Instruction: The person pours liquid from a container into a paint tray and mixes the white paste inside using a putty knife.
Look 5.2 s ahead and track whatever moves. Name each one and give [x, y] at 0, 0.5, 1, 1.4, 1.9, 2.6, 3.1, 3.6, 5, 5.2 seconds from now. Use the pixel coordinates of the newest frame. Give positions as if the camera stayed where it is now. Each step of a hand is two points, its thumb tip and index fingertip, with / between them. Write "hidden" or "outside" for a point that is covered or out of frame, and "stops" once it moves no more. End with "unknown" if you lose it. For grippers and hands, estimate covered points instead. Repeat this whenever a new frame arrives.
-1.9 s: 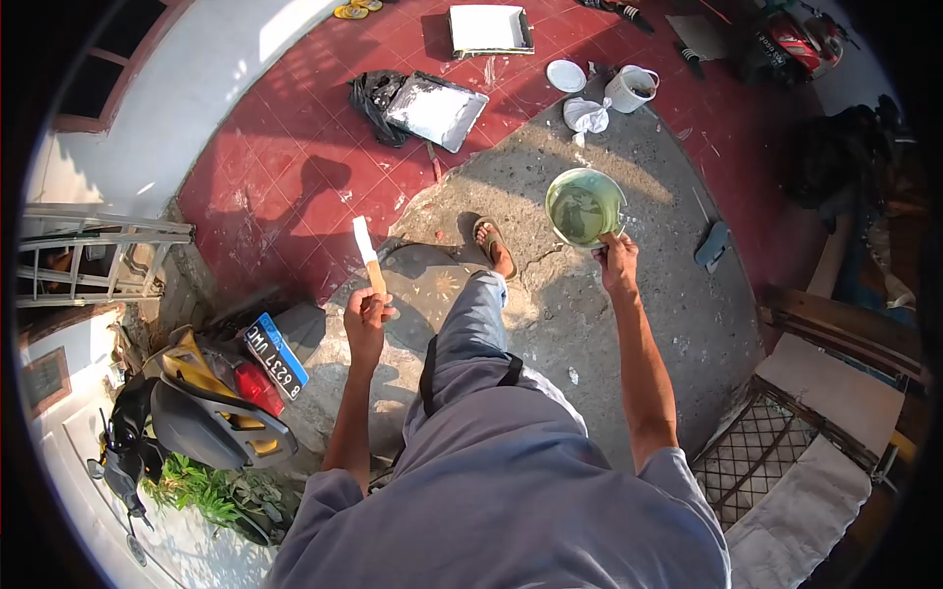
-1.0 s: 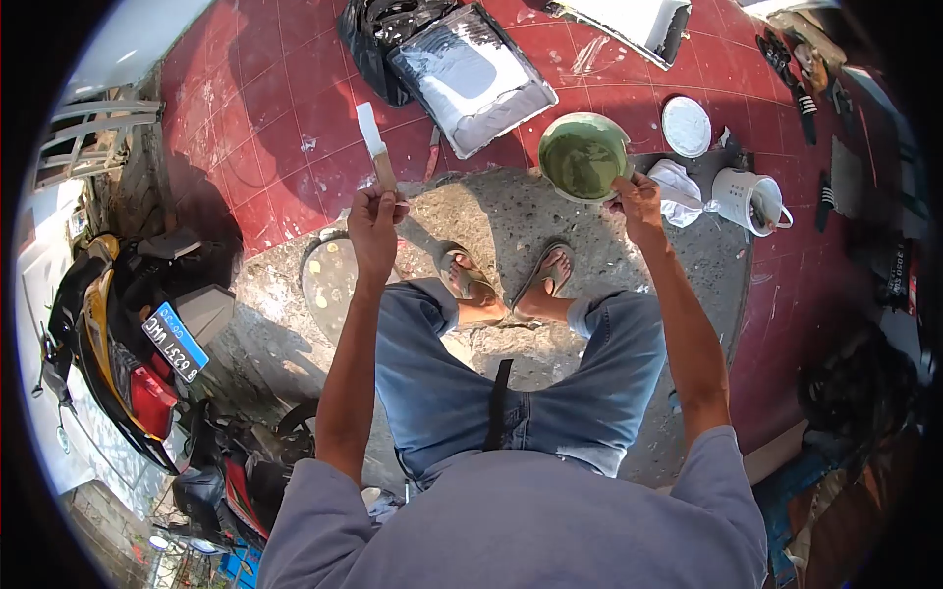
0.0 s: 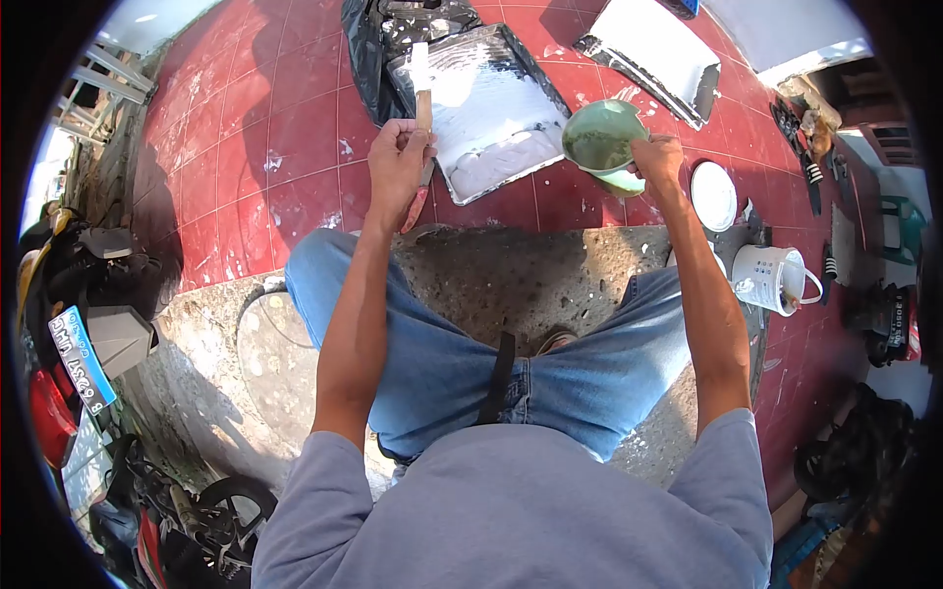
green plastic water dipper: [604, 140] [597, 138] [594, 145] [593, 145] [605, 165] [678, 245] [655, 254] stops
wooden-handled putty knife: [423, 90] [431, 97] [435, 98] [445, 100] [451, 106] [484, 135] [536, 173] [542, 168] [564, 127] [559, 130]
left hand: [422, 132]/[425, 129] [428, 134]/[430, 133] [431, 133]/[433, 130] [440, 136]/[441, 133] [447, 137]/[449, 134] [472, 162]/[474, 161] [522, 210]/[524, 209] [542, 223]/[541, 221] [426, 78]/[442, 98] [420, 84]/[433, 107]
right hand: [638, 145]/[635, 151] [638, 140]/[635, 144] [637, 144]/[634, 148] [633, 145]/[631, 149] [645, 180]/[643, 179] [680, 279]/[678, 275] [691, 283]/[689, 297] [554, 203]/[547, 200] [576, 121]/[578, 118] [570, 125]/[572, 123]

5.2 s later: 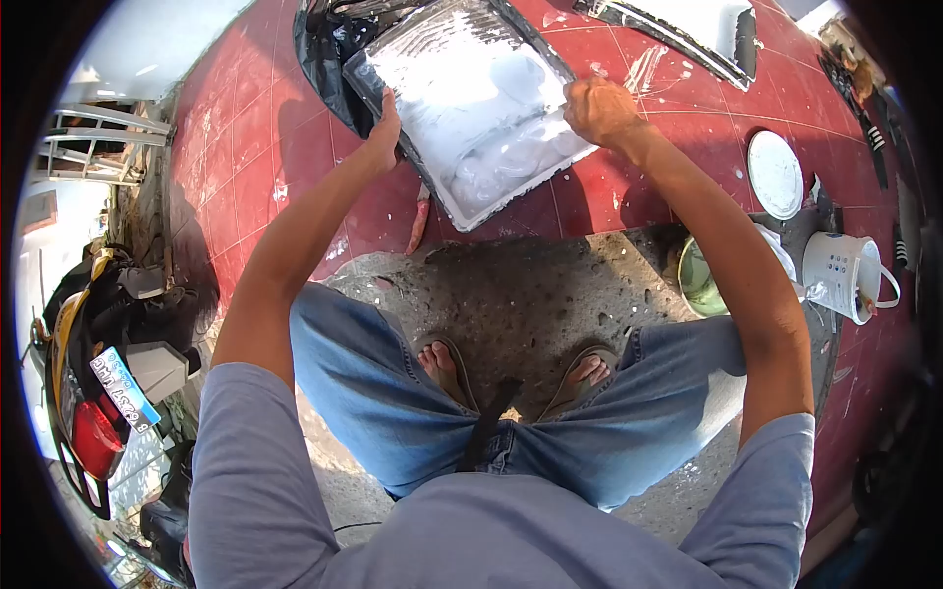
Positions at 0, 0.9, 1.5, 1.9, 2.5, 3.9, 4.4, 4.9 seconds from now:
wooden-handled putty knife: [560, 112] [504, 159] [465, 187] [488, 192] [553, 135] [517, 131] [456, 173] [464, 192]
left hand: [388, 91]/[418, 110] [374, 108]/[397, 136] [382, 107]/[402, 139] [388, 107]/[403, 138] [397, 106]/[406, 139] [399, 109]/[406, 142] [396, 110]/[402, 144] [398, 109]/[398, 143]
right hand: [572, 103]/[576, 100] [518, 173]/[523, 171] [476, 195]/[479, 192] [498, 195]/[507, 191] [558, 132]/[569, 125] [523, 123]/[537, 125] [467, 179]/[478, 175] [477, 193]/[485, 192]

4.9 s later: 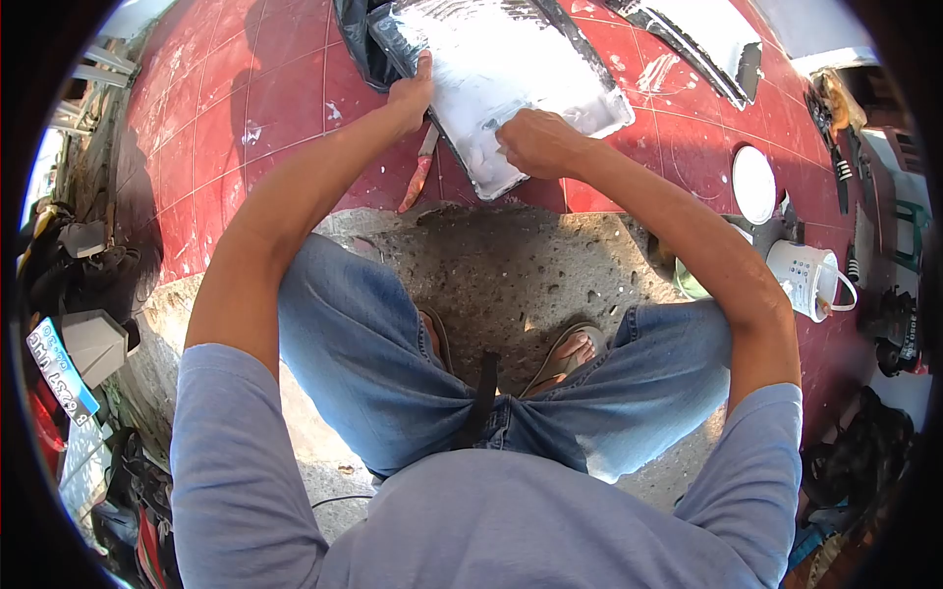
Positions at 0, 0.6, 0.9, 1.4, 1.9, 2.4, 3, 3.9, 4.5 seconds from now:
wooden-handled putty knife: [498, 147] [594, 116] [608, 97] [557, 118] [542, 117] [492, 143] [515, 143] [614, 100] [595, 104]
black paint tray with white paste: [501, 81] [501, 81] [501, 83] [500, 84] [501, 82] [500, 84] [502, 85] [517, 86] [522, 82]
left hand: [428, 51]/[407, 91] [432, 53]/[409, 88] [430, 54]/[410, 90] [428, 53]/[410, 90] [426, 56]/[412, 92] [429, 55]/[409, 92] [429, 55]/[411, 93] [441, 59]/[463, 90] [458, 54]/[465, 89]
right hand: [515, 151]/[520, 151] [602, 115]/[610, 115] [615, 89]/[620, 82] [566, 114]/[572, 109] [548, 116]/[556, 113] [501, 146]/[515, 145] [523, 144]/[534, 142] [621, 102]/[627, 98] [603, 103]/[607, 103]

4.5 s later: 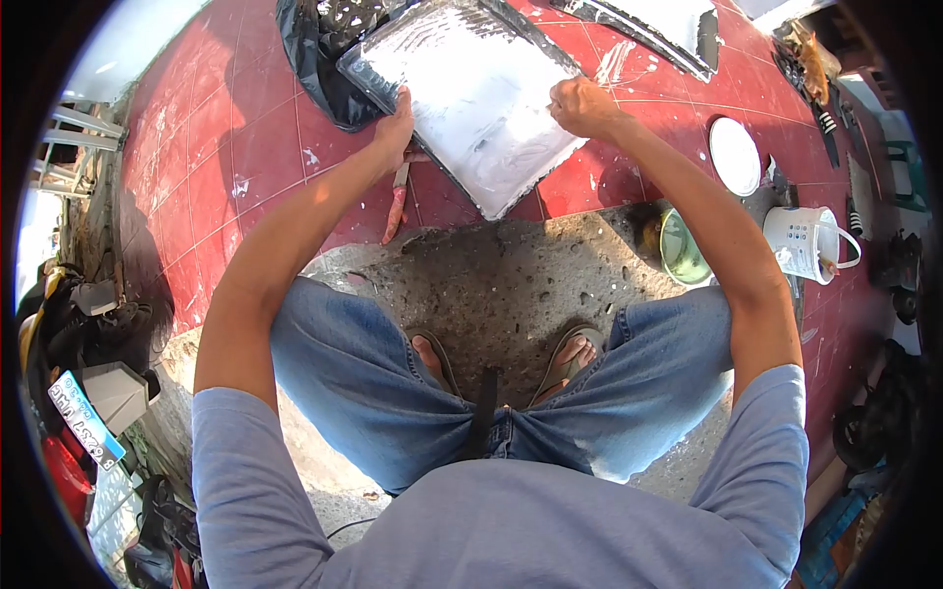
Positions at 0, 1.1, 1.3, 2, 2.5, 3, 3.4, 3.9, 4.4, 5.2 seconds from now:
wooden-handled putty knife: [548, 107] [488, 159] [519, 161] [561, 120] [531, 129] [565, 105] [560, 122] [500, 162] [503, 153] [496, 138]
right hand: [555, 105]/[560, 104] [507, 165]/[511, 164] [536, 159]/[540, 154] [565, 118]/[572, 113] [541, 121]/[546, 115] [574, 103]/[579, 101] [571, 123]/[577, 115] [508, 157]/[516, 148] [516, 150]/[520, 140] [511, 139]/[514, 135]

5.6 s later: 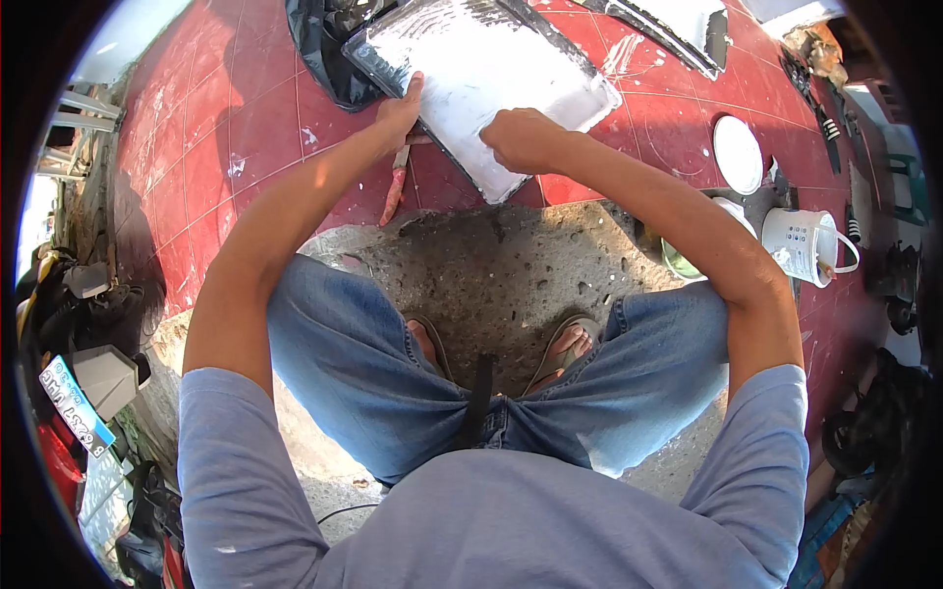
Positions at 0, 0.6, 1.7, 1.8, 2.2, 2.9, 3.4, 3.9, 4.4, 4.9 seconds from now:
wooden-handled putty knife: [512, 122] [526, 124] [587, 96] [574, 108] [613, 81] [606, 86] [602, 88] [599, 81] [590, 87] [537, 128]
right hand: [509, 147]/[507, 148] [540, 119]/[540, 118] [599, 106]/[597, 100] [586, 115]/[583, 109] [626, 90]/[623, 75] [620, 98]/[619, 89] [616, 99]/[620, 94] [612, 93]/[618, 89] [593, 99]/[598, 99] [558, 139]/[558, 133]

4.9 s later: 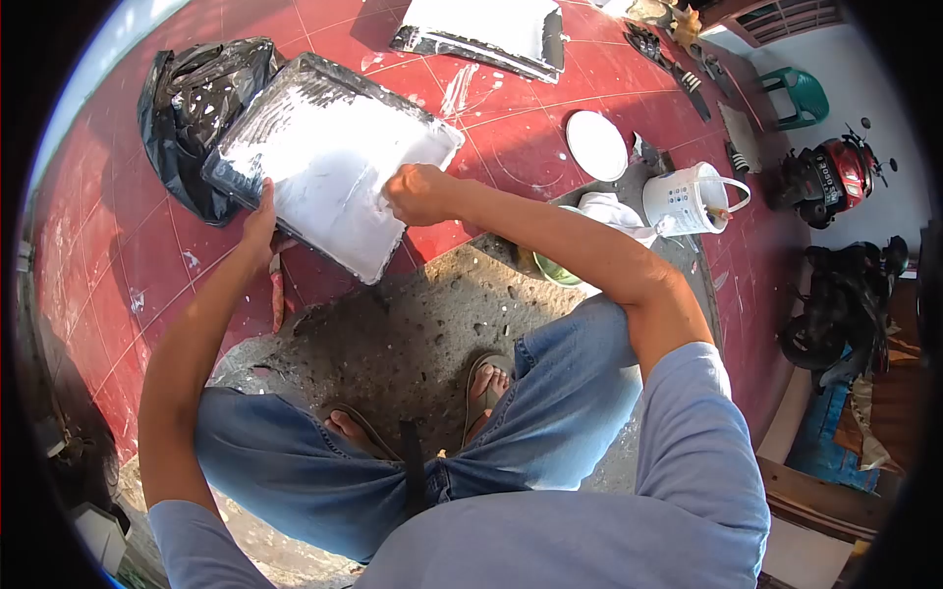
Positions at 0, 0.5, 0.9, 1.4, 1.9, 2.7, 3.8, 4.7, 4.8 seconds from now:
wooden-handled putty knife: [383, 199] [402, 177] [401, 174] [420, 164] [399, 181] [358, 228] [426, 146] [385, 213] [397, 188]
right hand: [404, 203]/[404, 197] [416, 178]/[417, 172] [412, 170]/[417, 164] [427, 153]/[432, 153] [405, 173]/[412, 166] [371, 227]/[377, 220] [434, 140]/[438, 136] [395, 208]/[401, 200] [405, 181]/[410, 175]

